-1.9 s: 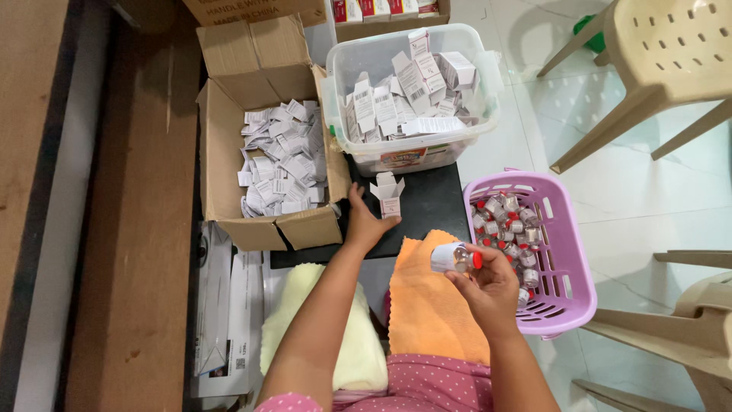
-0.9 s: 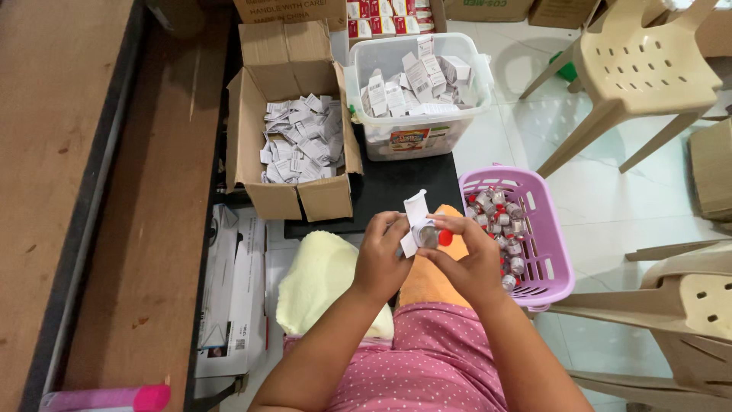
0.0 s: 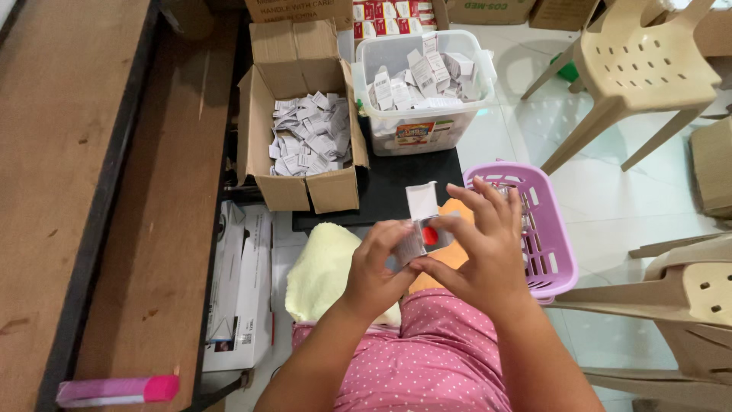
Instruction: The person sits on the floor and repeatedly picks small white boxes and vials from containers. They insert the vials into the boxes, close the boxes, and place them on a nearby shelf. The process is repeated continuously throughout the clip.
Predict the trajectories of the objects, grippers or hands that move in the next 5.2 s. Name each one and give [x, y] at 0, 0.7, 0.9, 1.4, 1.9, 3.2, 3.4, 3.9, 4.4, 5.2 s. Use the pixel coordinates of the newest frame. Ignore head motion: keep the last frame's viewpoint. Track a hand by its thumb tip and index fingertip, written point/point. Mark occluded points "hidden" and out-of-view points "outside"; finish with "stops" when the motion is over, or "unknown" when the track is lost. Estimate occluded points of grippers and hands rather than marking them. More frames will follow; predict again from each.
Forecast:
small white medicine box: [419, 236] [420, 246] [425, 247] [429, 256] [416, 258] outside outside outside outside hidden
red-capped glass vial: [429, 236] [428, 251] hidden hidden hidden hidden hidden hidden hidden hidden
left hand: [423, 264]/[411, 229] [424, 276]/[409, 244] [424, 279]/[418, 251] [433, 288]/[421, 250] [428, 283]/[402, 229] outside outside outside outside [316, 176]/[320, 173]
right hand: [414, 264]/[435, 223] [406, 281]/[427, 239] [414, 281]/[430, 239] [446, 255]/[461, 208] [437, 257]/[425, 239] [288, 323]/[263, 299] [292, 318]/[268, 296] [315, 316]/[293, 301] [312, 302]/[293, 287] [386, 238]/[384, 234]

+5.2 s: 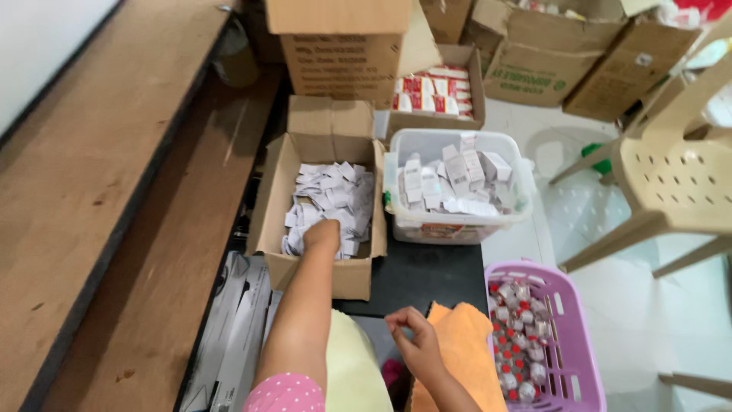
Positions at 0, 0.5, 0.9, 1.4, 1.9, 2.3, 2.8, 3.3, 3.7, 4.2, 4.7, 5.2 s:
folded paper leaflet: hidden [380, 266] [429, 274] stops
small white medicine box: [471, 207] [471, 207] [471, 207] [474, 212] [463, 266] [441, 348] [419, 393] [422, 399] [392, 373] [412, 380] [401, 375] [395, 383]
left hand: [329, 235]/[333, 232] [374, 254]/[372, 239] [438, 245]/[435, 235] [475, 218]/[451, 207] [457, 287]/[436, 254] [437, 378]/[414, 318] outside/[410, 347] outside/[389, 335] [372, 353]/[354, 300] [391, 364]/[383, 321] [384, 355]/[370, 314] [395, 377]/[371, 319]
right hand: [392, 326]/[390, 323] [397, 289]/[406, 260] [425, 276]/[431, 269] [425, 275]/[433, 267] [482, 293]/[468, 269] [462, 348]/[477, 324] [456, 377]/[465, 342] [464, 383]/[451, 343] [416, 409]/[425, 375] [428, 393]/[454, 372] [413, 393]/[424, 384] outside/[434, 391]

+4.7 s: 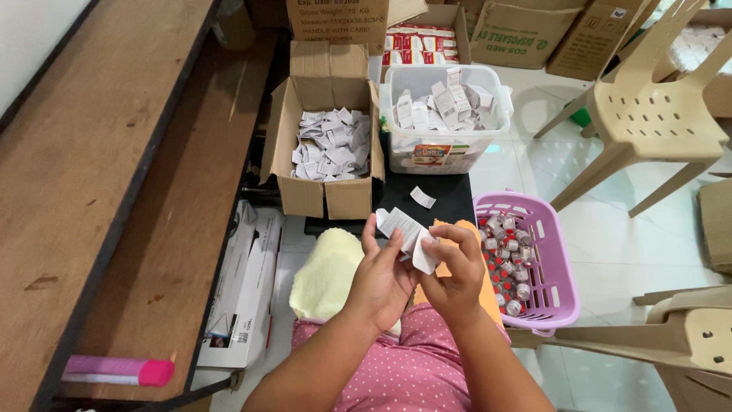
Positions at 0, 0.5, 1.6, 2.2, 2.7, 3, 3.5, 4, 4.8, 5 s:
folded paper leaflet: [422, 198] [422, 198] [422, 198] [422, 198] [422, 198] [422, 198] [422, 198] [423, 201] [397, 241] [402, 247]
small white medicine box: [407, 236] [403, 229] [417, 246] [436, 260] [422, 248] [426, 232] [384, 231] [366, 230] [393, 238] [396, 239]
left hand: [392, 231]/[377, 213] [403, 236]/[378, 207] [417, 260]/[401, 225] [423, 283]/[413, 239] [417, 275]/[414, 244] [429, 274]/[414, 216] [390, 254]/[372, 213] [373, 259]/[358, 215] [398, 264]/[394, 214] [399, 265]/[395, 218]
right hand: [418, 257]/[427, 242] [418, 262]/[435, 236] [425, 261]/[437, 252] [466, 261]/[438, 251] [415, 264]/[438, 210] [412, 257]/[450, 208] [432, 207]/[432, 198] [427, 202]/[430, 196] [406, 242]/[403, 238] [411, 240]/[412, 236]

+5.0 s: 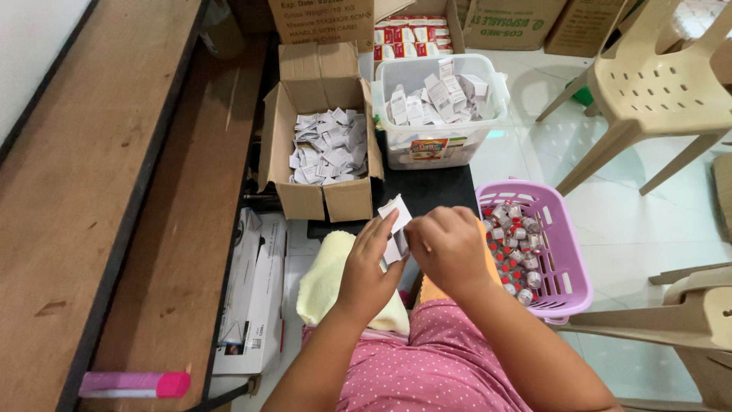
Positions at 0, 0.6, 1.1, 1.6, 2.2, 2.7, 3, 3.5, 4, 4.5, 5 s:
small white medicine box: [395, 232] [404, 233] [415, 231] [459, 219] [460, 217] [467, 228] [457, 240] [450, 247] [444, 244] [447, 238] [433, 223]
red-capped glass vial: hidden hidden hidden hidden hidden [552, 232] [475, 242] [457, 253] [450, 252] [460, 245] hidden
left hand: [401, 258]/[394, 210] [409, 263]/[406, 213] [421, 255]/[409, 206] [459, 241]/[457, 199] [460, 235]/[456, 199] [467, 250]/[463, 205] [457, 265]/[459, 217] [456, 273]/[456, 223] [451, 273]/[448, 219] [446, 267]/[449, 216] [444, 261]/[428, 203]
right hand: [411, 232]/[412, 228] [418, 222]/[421, 212] [467, 222]/[478, 212] [512, 280]/[516, 272] [495, 303]/[509, 290] [554, 250]/[566, 234] [494, 261]/[487, 240] [481, 269]/[465, 255] [481, 268]/[459, 259] [502, 265]/[477, 254] [451, 244]/[446, 239]

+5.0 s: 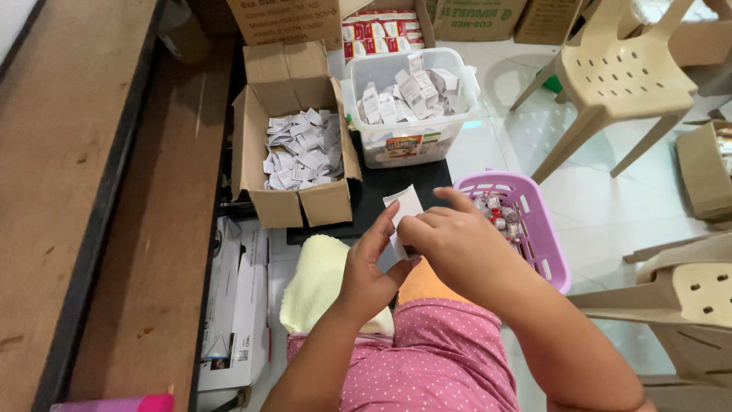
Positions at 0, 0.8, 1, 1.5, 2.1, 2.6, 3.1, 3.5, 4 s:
small white medicine box: [404, 225] [417, 250] [412, 251] [410, 250] [369, 248] [114, 336] outside outside outside
left hand: [416, 262]/[398, 206] [412, 263]/[408, 238] [409, 259]/[390, 225] [407, 259]/[394, 228] [374, 262]/[364, 240] [137, 336]/[98, 309] outside outside outside
right hand: [420, 245]/[415, 241] [438, 234]/[445, 205] [425, 249]/[429, 237] [416, 250]/[417, 240] [374, 244]/[380, 238] [277, 316]/[262, 300] [291, 342]/[277, 329] [300, 349]/[288, 337] [294, 346]/[280, 334]

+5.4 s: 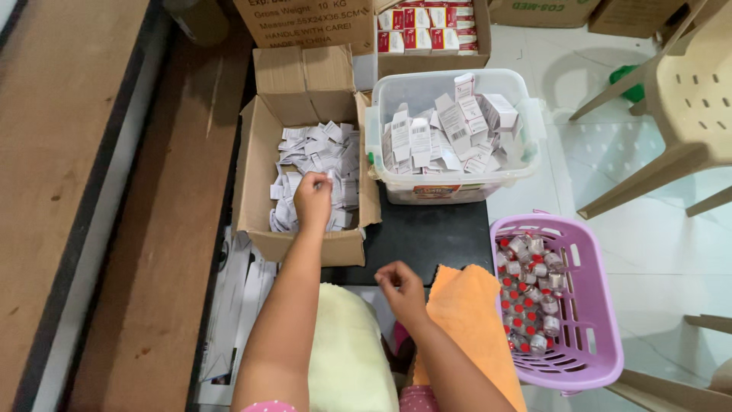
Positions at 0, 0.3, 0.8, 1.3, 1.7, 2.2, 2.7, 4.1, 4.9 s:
folded paper leaflet: [326, 181] [375, 222] [401, 261] [418, 260] [423, 253] [430, 245] stops
small white medicine box: [400, 134] [400, 134] [401, 128] [418, 107] [407, 237] [521, 258] [510, 273] outside outside
left hand: [331, 179]/[329, 179] [364, 245]/[369, 231] [414, 153]/[409, 136] [402, 139]/[396, 107] [407, 254]/[396, 227] [495, 260]/[503, 252] [499, 279]/[492, 270] outside/[503, 388] outside
right hand: [379, 276]/[381, 276] [417, 253]/[393, 250] [403, 256]/[410, 249] [408, 254]/[415, 247] [436, 257]/[432, 248] [540, 295]/[546, 291] [523, 322]/[538, 317] outside/[522, 386] outside

